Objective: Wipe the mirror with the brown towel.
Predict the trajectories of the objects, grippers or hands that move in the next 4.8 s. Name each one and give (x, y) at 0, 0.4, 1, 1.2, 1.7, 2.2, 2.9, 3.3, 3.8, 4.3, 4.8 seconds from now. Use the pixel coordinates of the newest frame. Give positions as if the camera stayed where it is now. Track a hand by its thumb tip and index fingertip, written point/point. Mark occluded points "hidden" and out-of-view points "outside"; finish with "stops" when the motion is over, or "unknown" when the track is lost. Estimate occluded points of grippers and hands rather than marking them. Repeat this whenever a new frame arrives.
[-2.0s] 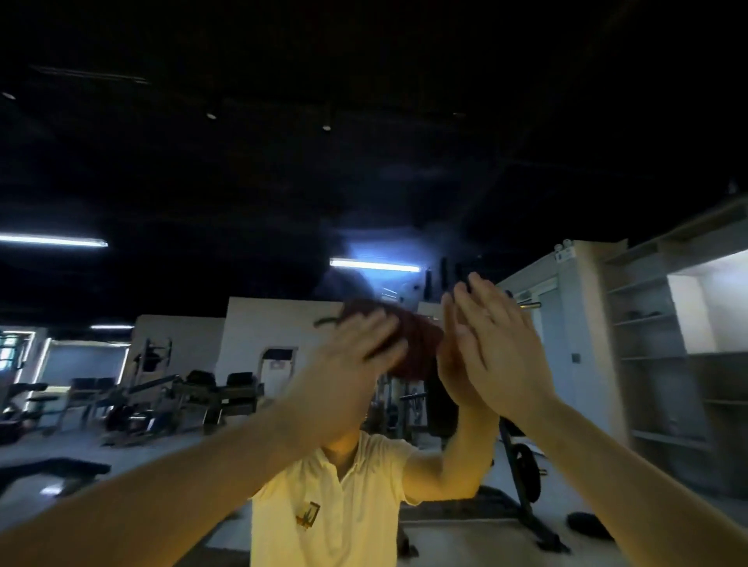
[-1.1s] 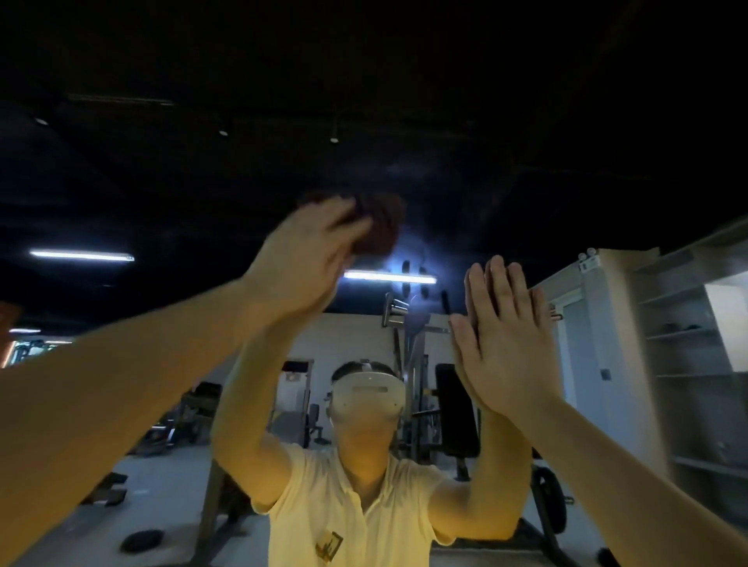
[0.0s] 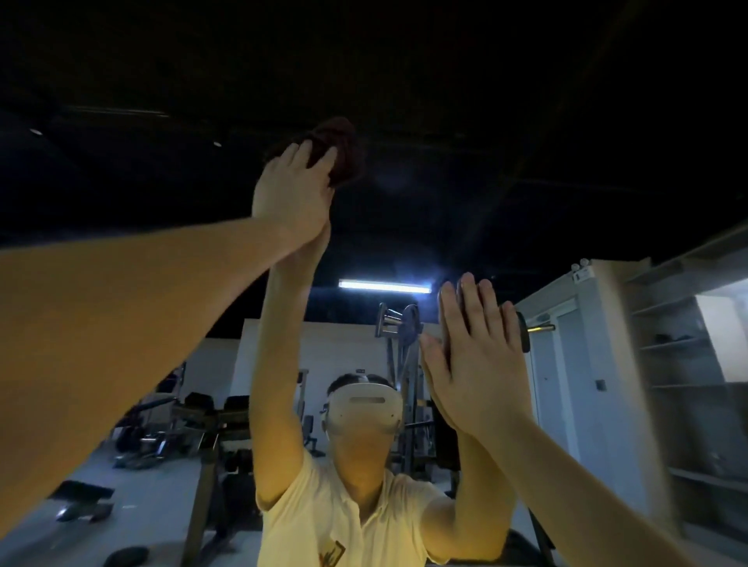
brown towel: (323, 154) (423, 223) (393, 332) (237, 319) (423, 490) (351, 475) outside outside outside outside outside
left hand: (332, 186)/(333, 146) (412, 247)/(430, 210) (386, 397)/(405, 339) (242, 368)/(236, 322) outside/(419, 498) (383, 539)/(360, 471) outside outside outside outside outside
right hand: (430, 330)/(453, 284) (431, 330)/(454, 284) (444, 334)/(454, 287) (439, 333)/(457, 287) (497, 482)/(506, 419) (474, 526)/(495, 444) outside outside outside outside outside

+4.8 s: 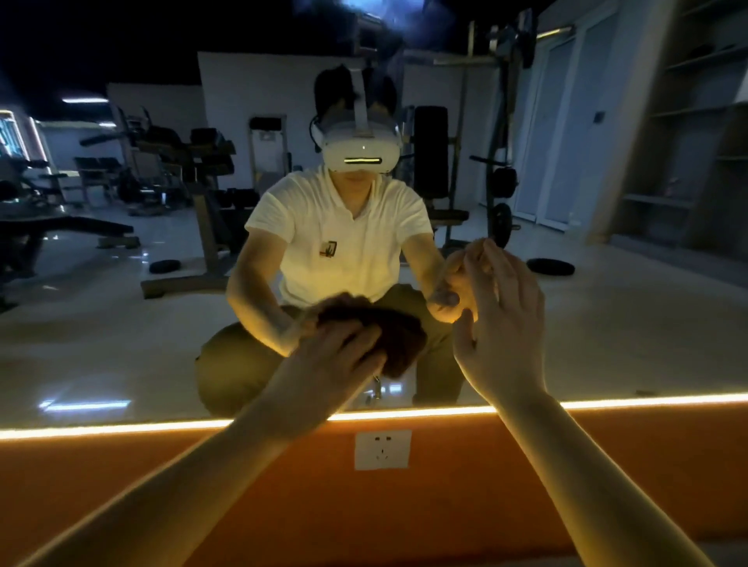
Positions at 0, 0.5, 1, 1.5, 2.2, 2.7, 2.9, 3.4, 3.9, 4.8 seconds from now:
brown towel: (374, 337) (367, 325) (367, 273) (378, 105) outside outside outside outside outside outside
left hand: (349, 381)/(372, 350) (347, 363)/(370, 337) (349, 321)/(387, 277) (346, 147)/(387, 87) (345, 45)/outside outside outside outside (390, 62)/outside outside
right hand: (466, 303)/(475, 254) (458, 281)/(466, 219) (447, 285)/(459, 219) (462, 112)/(476, 50) outside outside outside outside outside outside

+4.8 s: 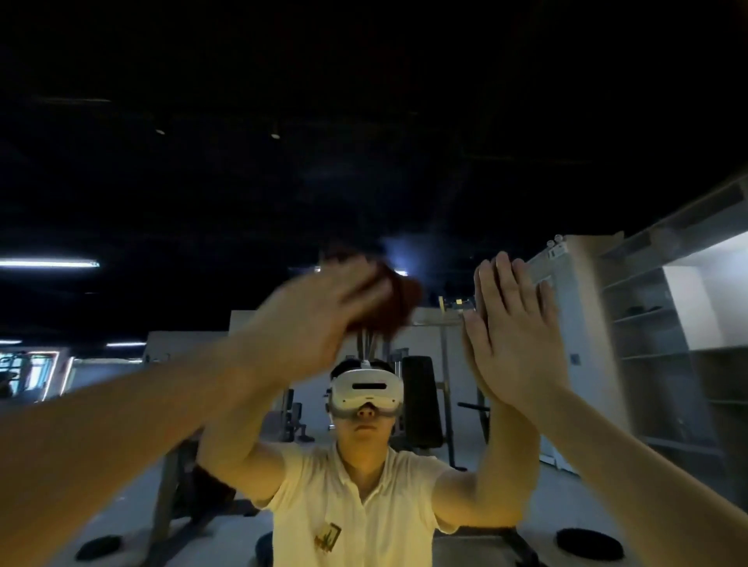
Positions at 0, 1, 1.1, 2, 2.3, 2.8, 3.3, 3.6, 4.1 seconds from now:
brown towel: (374, 295) (412, 328) (362, 295) (372, 346) (384, 456) (456, 493) outside outside outside
left hand: (337, 331)/(378, 274) (387, 370)/(425, 319) (336, 328)/(367, 276) (394, 385)/(380, 329) (374, 506)/(395, 442) (465, 541)/(468, 472) outside/(354, 542) outside outside
right hand: (475, 309)/(492, 266) (477, 318)/(487, 276) (473, 318)/(488, 277) (514, 452)/(535, 389) (503, 465)/(529, 396) (503, 475)/(527, 398) outside/(518, 547) outside outside

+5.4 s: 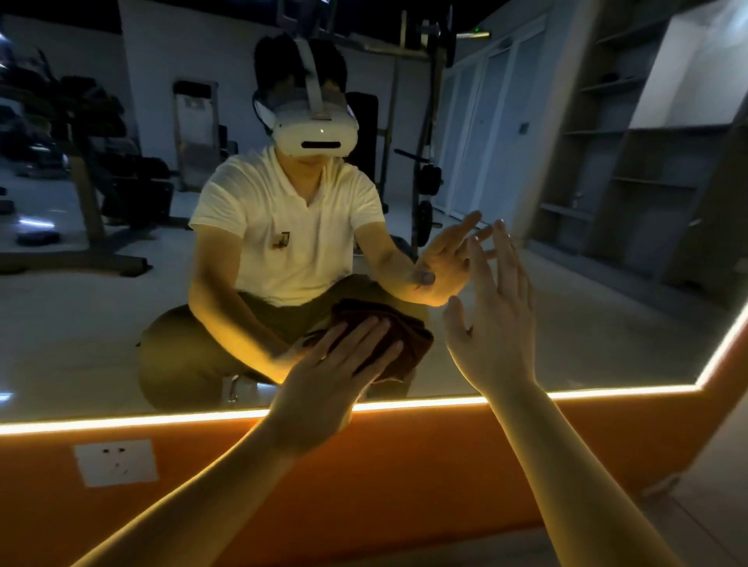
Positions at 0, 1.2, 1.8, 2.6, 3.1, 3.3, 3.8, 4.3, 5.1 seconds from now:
brown towel: (374, 344) (355, 263) (333, 133) outside outside outside outside outside outside
left hand: (349, 374)/(388, 331) (361, 301)/(395, 252) (311, 175)/(372, 103) outside outside outside outside outside outside
right hand: (454, 292)/(477, 235) (427, 255)/(441, 210) (475, 32)/outside outside outside outside outside outside outside

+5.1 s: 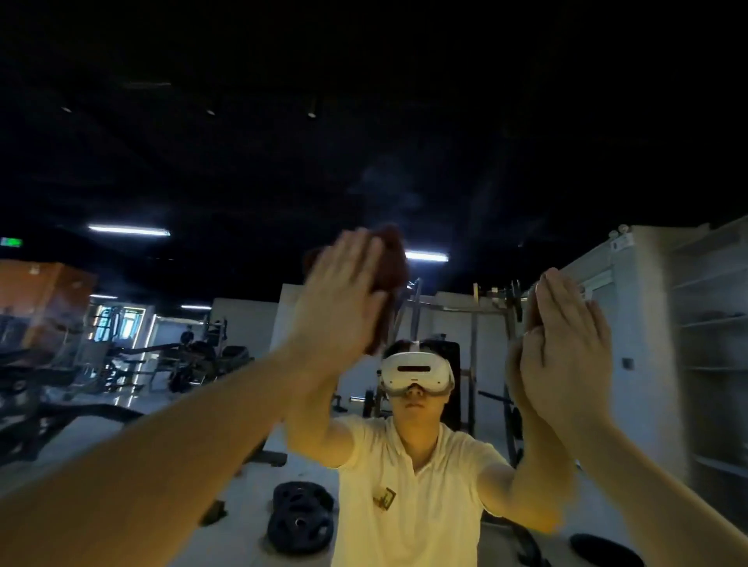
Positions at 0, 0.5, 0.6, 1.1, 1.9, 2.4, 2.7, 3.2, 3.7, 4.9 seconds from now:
brown towel: (365, 274) (508, 267) (505, 266) (416, 193) (570, 286) (555, 266) (526, 300) (452, 276) (415, 372) outside
left hand: (379, 290)/(370, 239) (525, 280)/(514, 230) (511, 286)/(518, 236) (442, 200)/(415, 161) (581, 305)/(588, 254) (577, 283)/(564, 232) (528, 320)/(539, 270) (482, 291)/(447, 246) (429, 397)/(425, 338) outside
right hand: (535, 327)/(544, 285) (555, 336)/(544, 294) (556, 336)/(543, 296) (594, 346)/(594, 293) (626, 357)/(619, 310) (628, 370)/(620, 319) (613, 379)/(621, 320) (631, 443)/(619, 371) (613, 458)/(624, 395) outside

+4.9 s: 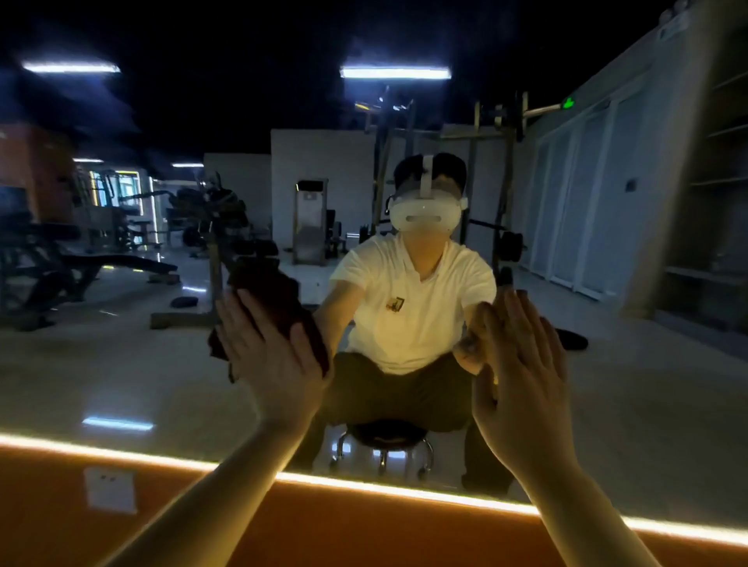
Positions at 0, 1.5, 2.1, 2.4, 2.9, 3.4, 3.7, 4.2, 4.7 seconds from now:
brown towel: (269, 316) (514, 430) (488, 385) (536, 208) outside outside (466, 22) outside outside
left hand: (290, 319)/(240, 294) (521, 459)/(524, 402) (434, 414)/(428, 355) (421, 271)/(416, 224) (418, 161)/(410, 119) (423, 112)/(409, 77) (407, 79)/(404, 70) (419, 31)/(412, 37) (544, 72)/(512, 13)
right hand: (482, 366)/(494, 304) (567, 463)/(564, 451) (495, 391)/(508, 365) (506, 227)/(545, 187) outside outside (445, 67)/(454, 5) outside outside

